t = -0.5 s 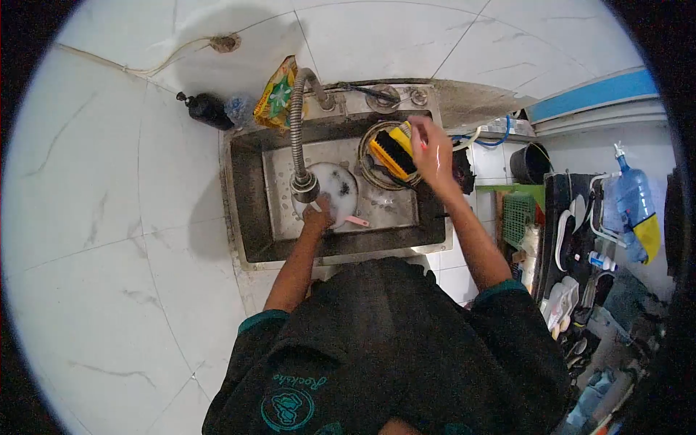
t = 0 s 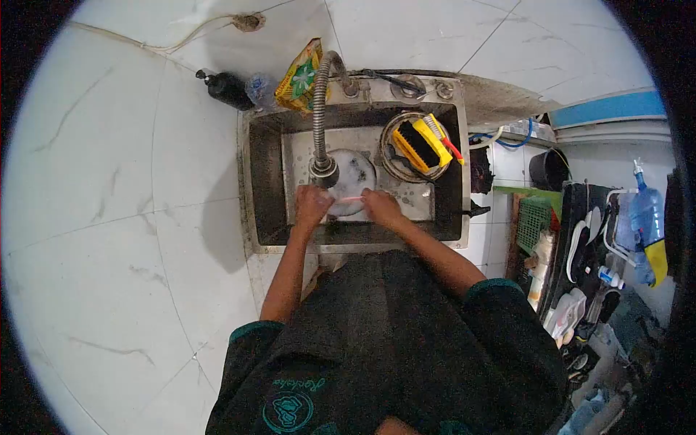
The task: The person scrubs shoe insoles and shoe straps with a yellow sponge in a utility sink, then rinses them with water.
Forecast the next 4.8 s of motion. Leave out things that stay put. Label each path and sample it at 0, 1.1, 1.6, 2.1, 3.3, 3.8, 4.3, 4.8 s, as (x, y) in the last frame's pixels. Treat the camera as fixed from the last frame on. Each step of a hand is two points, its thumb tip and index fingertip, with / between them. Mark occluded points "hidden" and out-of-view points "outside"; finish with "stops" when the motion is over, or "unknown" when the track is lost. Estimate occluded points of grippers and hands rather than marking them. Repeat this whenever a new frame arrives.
pink long-handled brush: (350, 200) (357, 209) (350, 200) (348, 201) (349, 205) (355, 206) (360, 215) (352, 205)
left hand: (334, 201)/(325, 194) (328, 188)/(335, 184) (322, 176)/(343, 168) (304, 165)/(330, 155) (326, 184)/(334, 179) (328, 185)/(341, 183) (327, 188)/(332, 180) (325, 183)/(336, 177)
right hand: (366, 205)/(368, 199) (376, 223)/(378, 225) (356, 214)/(355, 212) (359, 215)/(361, 211) (353, 212)/(354, 209) (360, 212)/(364, 210) (353, 209)/(347, 218) (354, 211)/(356, 210)

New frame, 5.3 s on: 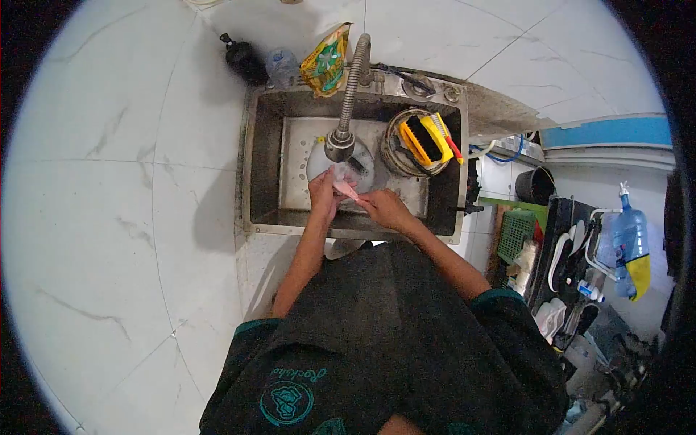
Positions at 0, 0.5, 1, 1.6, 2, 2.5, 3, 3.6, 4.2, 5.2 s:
pink long-handled brush: (357, 197) (354, 200) (357, 191) (452, 139) (452, 146) stops
blue and red small brush: hidden hidden hidden hidden hidden (336, 189) (340, 189) (352, 182) (336, 174) (407, 148)
left hand: (333, 168)/(342, 169) (327, 166)/(337, 167) (327, 157)/(336, 158) (345, 188)/(327, 171) (346, 179)/(332, 171) (334, 175)/(331, 171) (319, 161)/(322, 161) (335, 174)/(336, 169) (330, 173)/(333, 173) (349, 182)/(340, 173)
right hand: (360, 202)/(360, 201) (358, 204)/(358, 205) (367, 196)/(365, 196) (456, 146)/(453, 136) (457, 146)/(456, 137) (388, 188)/(386, 182) (346, 183)/(346, 188) (355, 174)/(351, 183) (342, 181)/(351, 196) (419, 155)/(423, 150)

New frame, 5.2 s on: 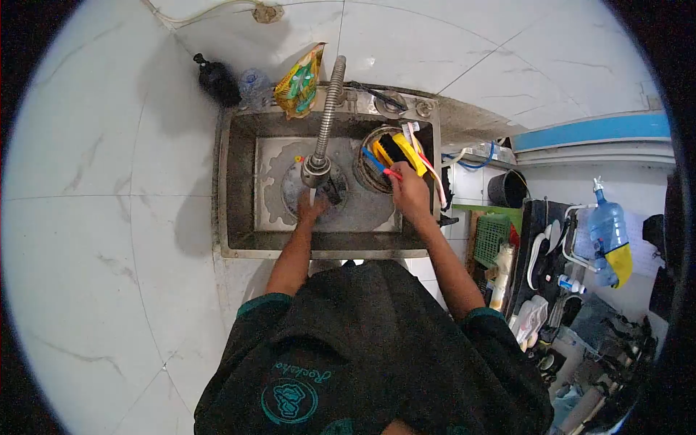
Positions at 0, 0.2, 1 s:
blue and red small brush: hidden (323, 214) (306, 211)
left hand: (324, 200)/(314, 192) (324, 197)/(319, 196) (313, 207)/(312, 208)

